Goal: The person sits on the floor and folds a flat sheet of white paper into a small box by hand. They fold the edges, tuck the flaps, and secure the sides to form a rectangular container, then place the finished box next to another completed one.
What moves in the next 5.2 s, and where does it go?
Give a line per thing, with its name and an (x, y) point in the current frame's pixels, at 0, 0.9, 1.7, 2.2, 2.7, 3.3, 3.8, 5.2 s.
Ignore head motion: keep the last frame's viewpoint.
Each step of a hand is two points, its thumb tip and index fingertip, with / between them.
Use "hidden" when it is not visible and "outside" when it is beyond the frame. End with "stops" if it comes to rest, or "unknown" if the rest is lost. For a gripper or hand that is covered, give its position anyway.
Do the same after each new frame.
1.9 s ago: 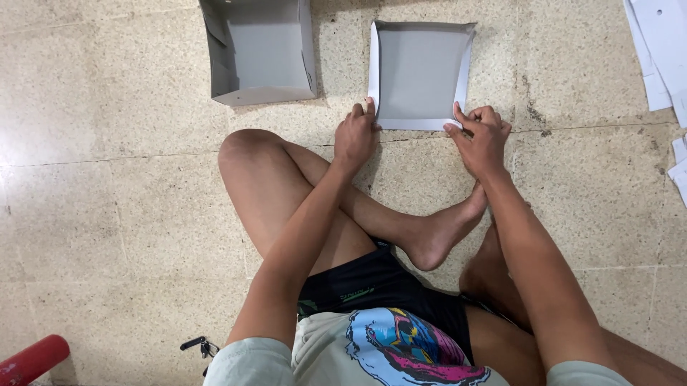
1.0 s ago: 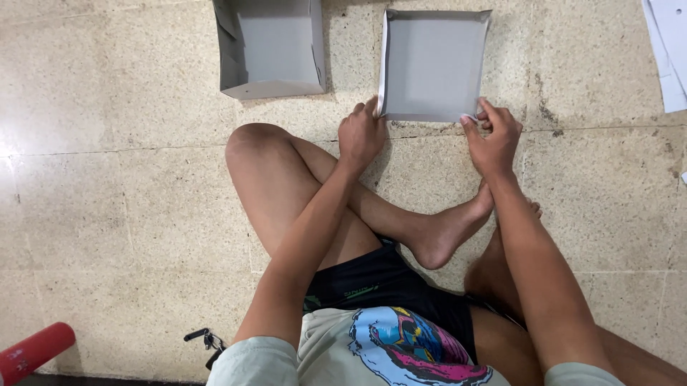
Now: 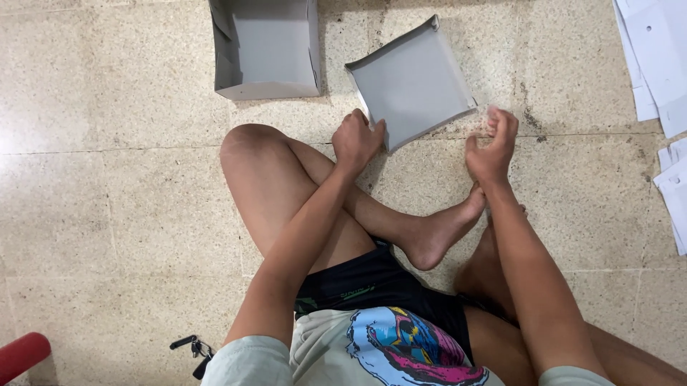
shallow white cardboard box lid: (411, 84) (423, 77) (403, 81) (417, 73) (415, 76) (437, 100) (442, 103) (354, 15)
deep white cardboard box base: (267, 48) (267, 48) (267, 48) (267, 48) (267, 48) (267, 48) (337, 81) (380, 80)
left hand: (383, 123)/(366, 129) (383, 136)/(376, 123) (388, 112)/(370, 81) (384, 130)/(371, 111) (375, 129)/(376, 120) (329, 92)/(310, 64) (376, 133)/(385, 111) (380, 126)/(337, 92)
right hand: (472, 138)/(489, 110) (460, 125)/(473, 109) (473, 125)/(472, 117) (458, 124)/(468, 108) (458, 122)/(464, 114) (492, 126)/(501, 108) (483, 115)/(486, 107) (408, 13)/outside

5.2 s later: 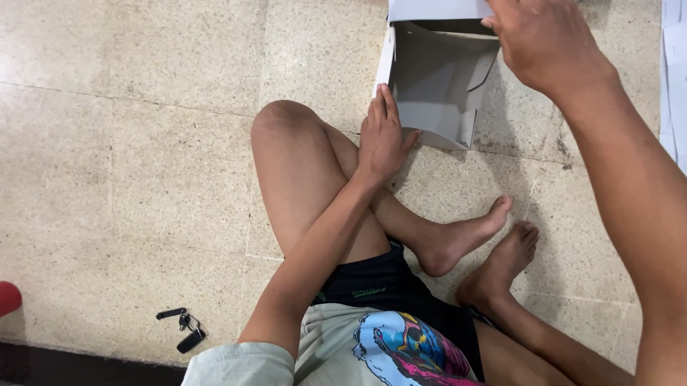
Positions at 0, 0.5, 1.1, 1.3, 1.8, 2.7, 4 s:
shallow white cardboard box lid: (435, 11) (457, 54) (469, 80) (459, 85) (457, 47) (451, 49) (494, 56)
deep white cardboard box base: (438, 84) (434, 123) (446, 149) (449, 151) (510, 75) (495, 70) (561, 82)
left hand: (419, 129)/(384, 86) (405, 130)/(382, 85) (408, 133)/(424, 81) (421, 138)/(463, 114) (471, 122)/(462, 65) (435, 123)/(440, 90) (497, 168)/(483, 77)
right hand: (492, 21)/outside (469, 103)/(463, 83) (443, 158)/(488, 126) (444, 160)/(483, 144) (470, 128)/(512, 94) (479, 136)/(489, 106) (536, 160)/(571, 79)

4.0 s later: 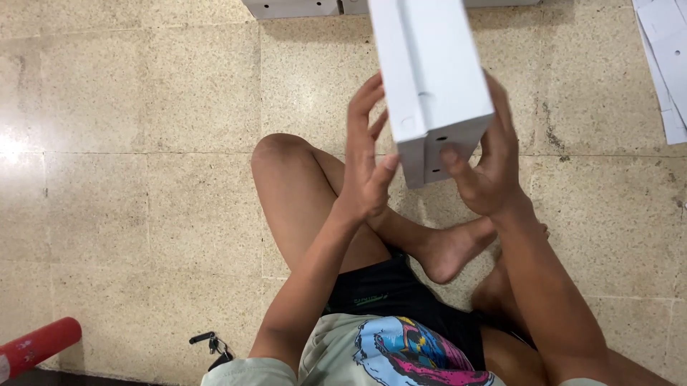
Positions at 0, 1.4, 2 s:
shallow white cardboard box lid: (397, 70) outside outside
deep white cardboard box base: (451, 80) outside outside
left hand: (397, 156)/(388, 88) (426, 127)/(420, 100) (425, 123)/(417, 99)
right hand: (445, 147)/(465, 77) outside outside

